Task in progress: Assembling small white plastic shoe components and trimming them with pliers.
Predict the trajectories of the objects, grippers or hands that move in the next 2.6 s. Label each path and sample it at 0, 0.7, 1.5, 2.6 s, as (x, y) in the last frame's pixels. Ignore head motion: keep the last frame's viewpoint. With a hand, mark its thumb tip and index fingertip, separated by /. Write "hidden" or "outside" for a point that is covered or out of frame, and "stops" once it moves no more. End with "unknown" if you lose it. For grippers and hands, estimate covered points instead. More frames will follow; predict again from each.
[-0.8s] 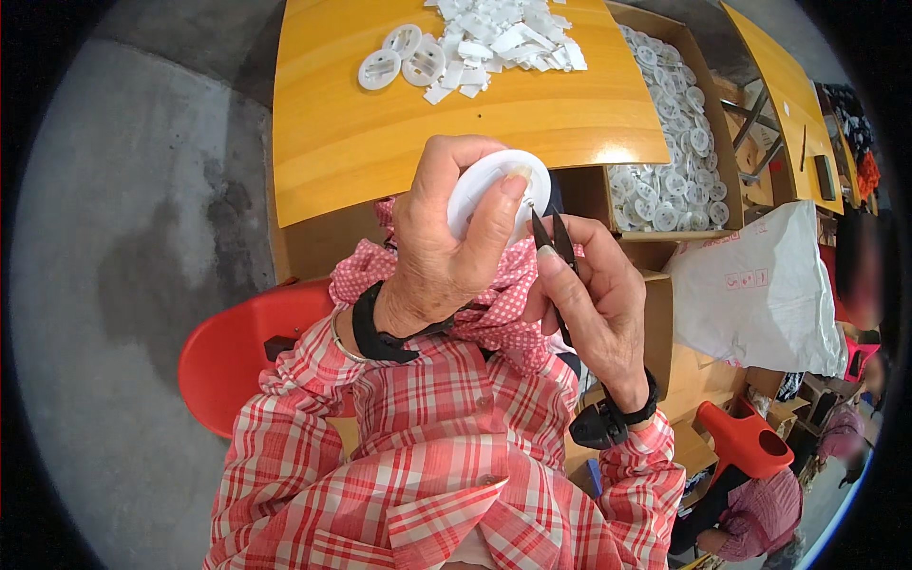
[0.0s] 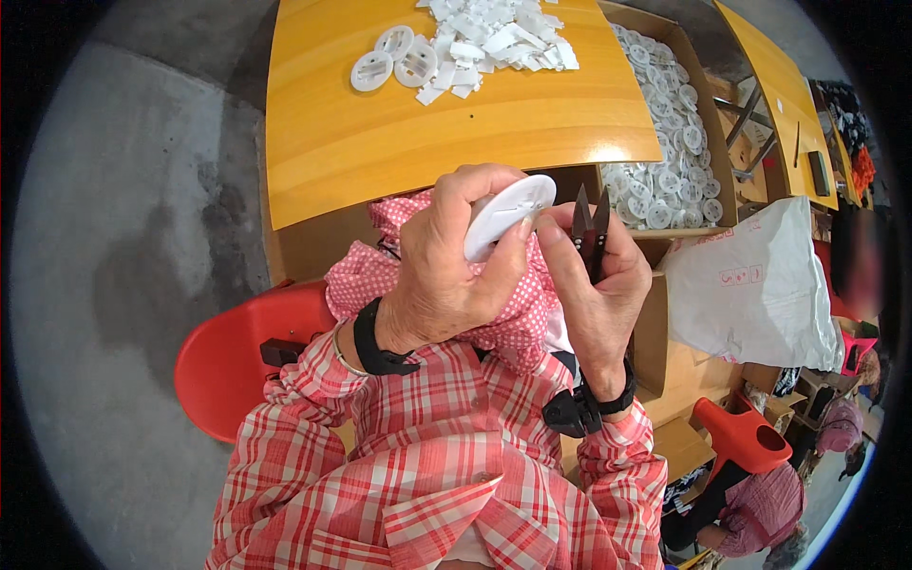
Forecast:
round white plastic disc: (509, 215) (525, 228) (514, 225) (487, 216)
black trimming snips: (590, 242) (593, 240) (576, 245) (560, 256)
left hand: (522, 224)/(508, 174) (523, 227)/(535, 201) (522, 231)/(530, 196) (506, 226)/(495, 184)
right hand: (543, 226)/(551, 216) (543, 228)/(557, 217) (552, 236)/(564, 217) (547, 263)/(543, 236)

